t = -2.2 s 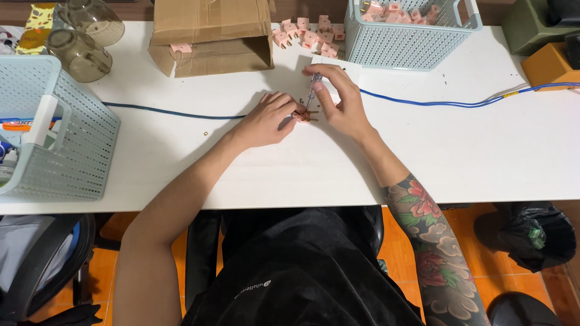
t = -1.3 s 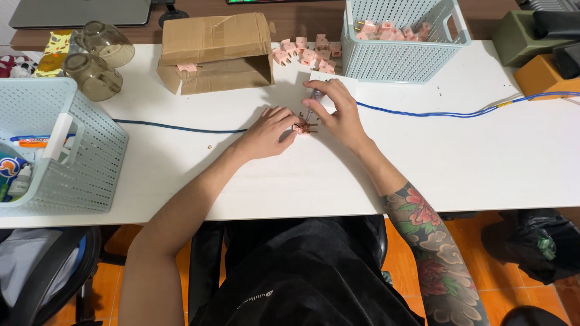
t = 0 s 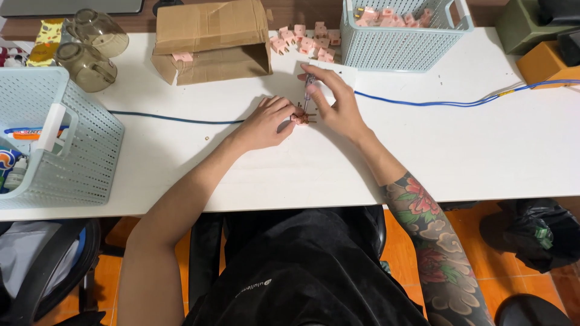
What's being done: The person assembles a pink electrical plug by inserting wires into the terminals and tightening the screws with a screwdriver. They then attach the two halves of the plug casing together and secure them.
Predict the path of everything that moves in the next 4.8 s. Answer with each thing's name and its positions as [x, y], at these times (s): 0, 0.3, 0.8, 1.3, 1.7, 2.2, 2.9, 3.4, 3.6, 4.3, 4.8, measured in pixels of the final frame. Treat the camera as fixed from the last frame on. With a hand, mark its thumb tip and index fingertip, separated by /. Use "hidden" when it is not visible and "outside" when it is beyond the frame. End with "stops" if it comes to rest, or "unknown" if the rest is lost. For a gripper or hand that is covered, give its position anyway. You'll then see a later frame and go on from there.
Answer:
clear-handled screwdriver: [308, 93] [308, 96] [335, 81] [334, 99] hidden hidden hidden hidden hidden hidden hidden
brass plug pin: [310, 115] [310, 115] [310, 115] [310, 115] [310, 115] [307, 117] [303, 110] [301, 108] [301, 107] [300, 108] [306, 117]
left hand: [295, 126]/[294, 120] [295, 126]/[297, 118] [294, 120]/[302, 117] [296, 124]/[298, 117] [297, 124]/[296, 118] [298, 124]/[295, 121] [300, 116]/[296, 115] [296, 107]/[299, 110] [295, 106]/[299, 109] [296, 109]/[298, 115] [293, 121]/[294, 116]
right hand: [307, 87]/[303, 66] [306, 88]/[306, 70] [345, 81]/[350, 78] [348, 106]/[343, 99] [319, 119]/[317, 113] [312, 126]/[314, 123] [312, 115]/[312, 112] [310, 111]/[308, 108] [309, 110]/[307, 107] [301, 111]/[302, 106] [311, 121]/[313, 116]

